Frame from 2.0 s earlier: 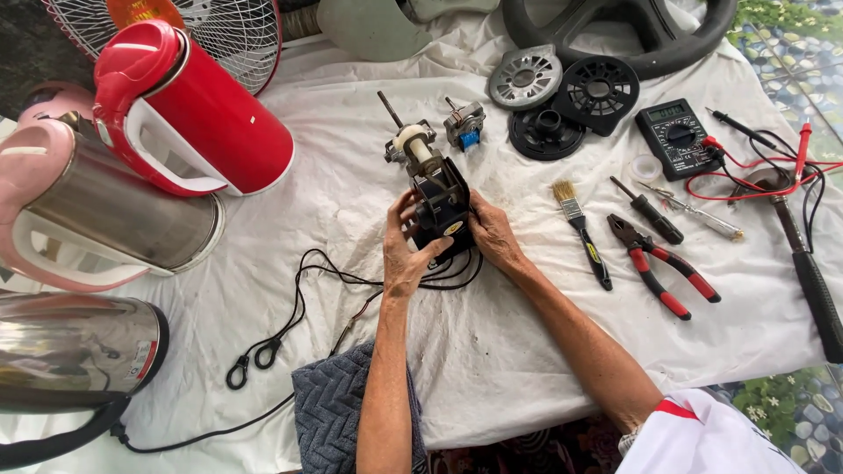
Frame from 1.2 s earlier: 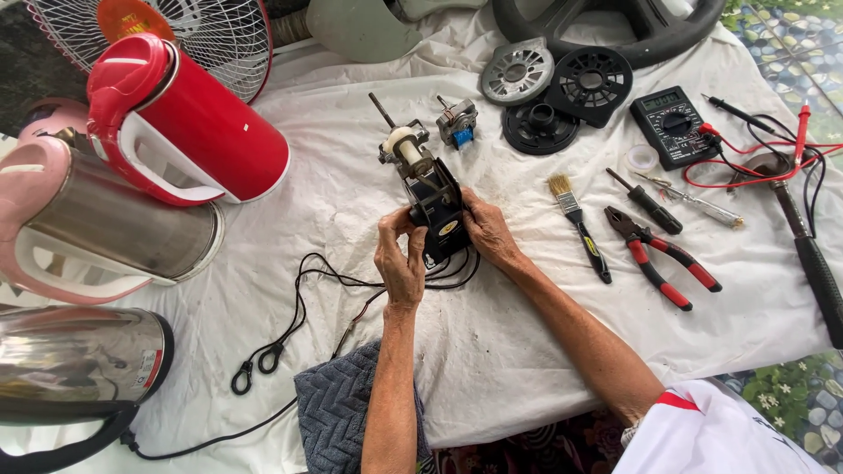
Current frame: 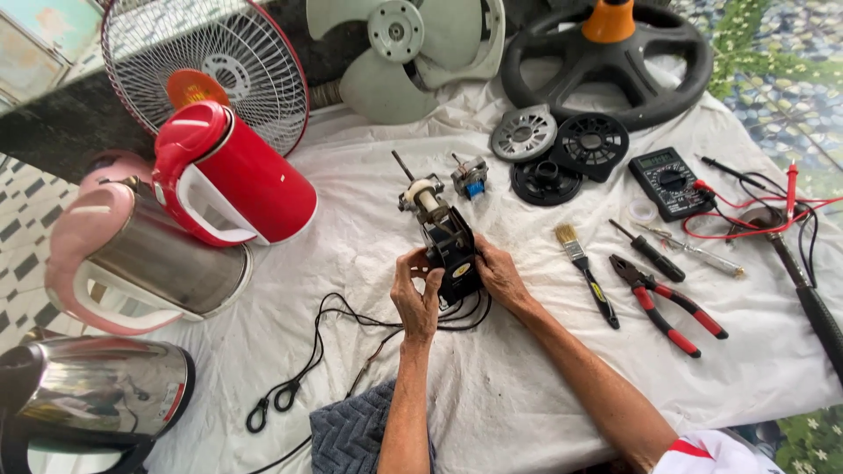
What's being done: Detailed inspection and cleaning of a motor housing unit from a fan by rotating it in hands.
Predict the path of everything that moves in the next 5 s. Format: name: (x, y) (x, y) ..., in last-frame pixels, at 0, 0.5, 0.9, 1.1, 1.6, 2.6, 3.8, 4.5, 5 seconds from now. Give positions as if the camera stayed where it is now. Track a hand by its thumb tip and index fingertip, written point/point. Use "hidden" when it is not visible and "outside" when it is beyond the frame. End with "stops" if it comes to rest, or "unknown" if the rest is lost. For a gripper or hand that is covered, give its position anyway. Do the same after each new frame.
left hand: (441, 267)/(424, 248) (464, 274)/(417, 230) (470, 280)/(424, 236) (471, 283)/(429, 241) (442, 271)/(421, 247) (439, 266)/(428, 253) (466, 274)/(422, 234) stops

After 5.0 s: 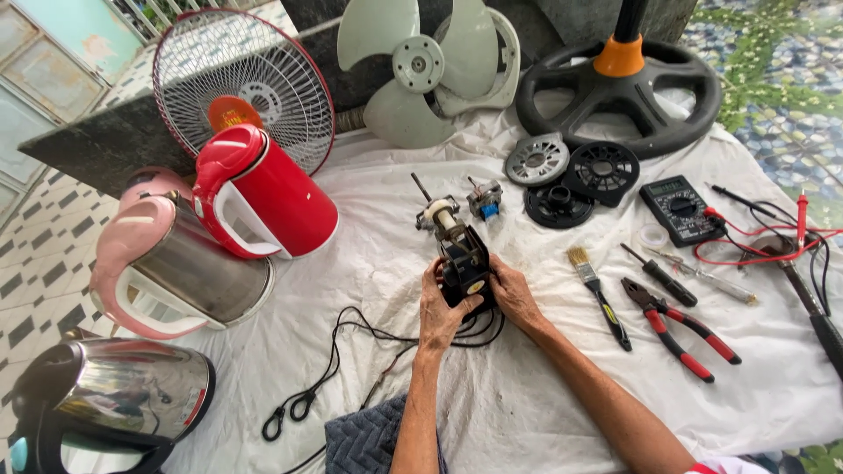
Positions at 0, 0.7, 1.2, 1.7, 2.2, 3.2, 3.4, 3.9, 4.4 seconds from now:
left hand: (484, 297)/(443, 258) (484, 306)/(445, 262) (477, 299)/(443, 259) (470, 301)/(442, 259) (455, 291)/(434, 255) (442, 282)/(435, 270) (450, 286)/(435, 262) (470, 293)/(437, 252) (471, 293)/(438, 252)

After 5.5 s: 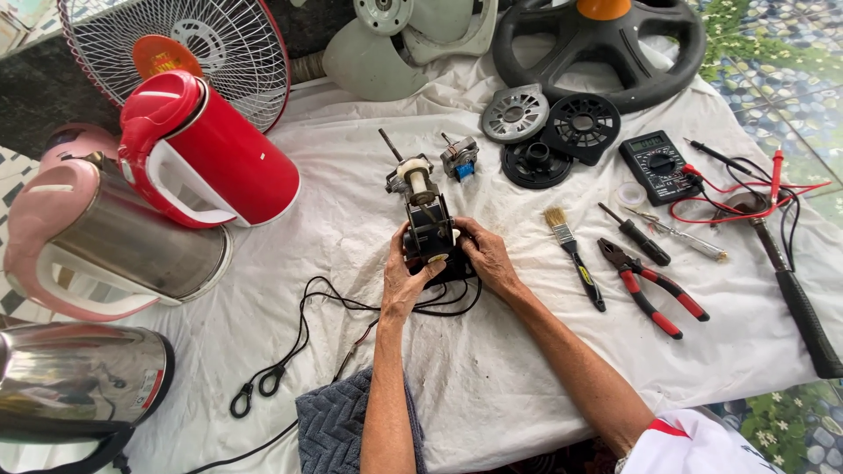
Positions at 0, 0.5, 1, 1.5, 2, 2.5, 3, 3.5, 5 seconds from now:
left hand: (447, 260)/(410, 220) (447, 260)/(409, 218) (447, 262)/(409, 218) (415, 249)/(404, 233) (414, 248)/(407, 235) (424, 254)/(406, 227) (445, 261)/(408, 219) stops

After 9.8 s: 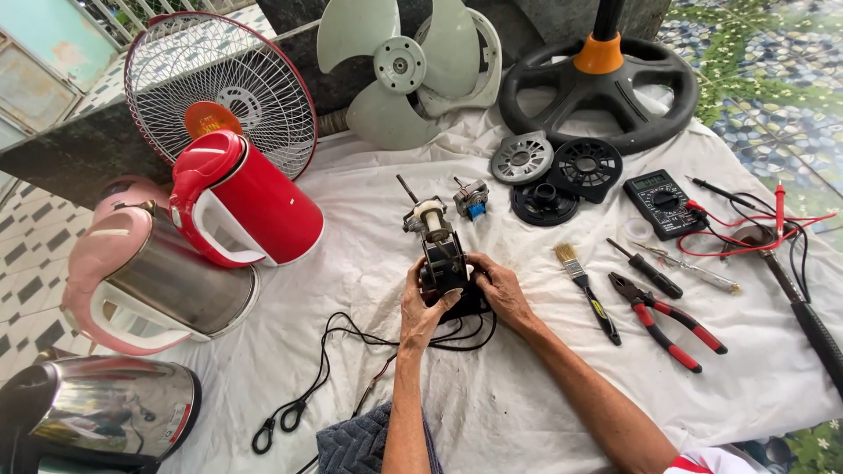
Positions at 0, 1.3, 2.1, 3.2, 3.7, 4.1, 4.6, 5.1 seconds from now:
left hand: (463, 291)/(427, 254) (463, 291)/(427, 254) (464, 291)/(428, 253) (465, 290)/(428, 253) (464, 292)/(426, 252) (429, 281)/(425, 273) stops

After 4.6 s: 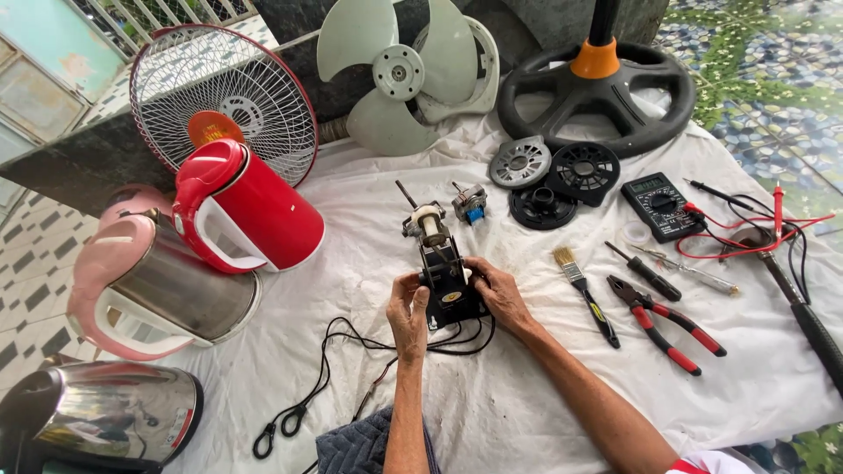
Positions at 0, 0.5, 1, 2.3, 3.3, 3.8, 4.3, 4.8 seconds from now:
left hand: (425, 282)/(422, 274) (425, 284)/(424, 275) (424, 291)/(416, 265) (456, 292)/(423, 256) stops

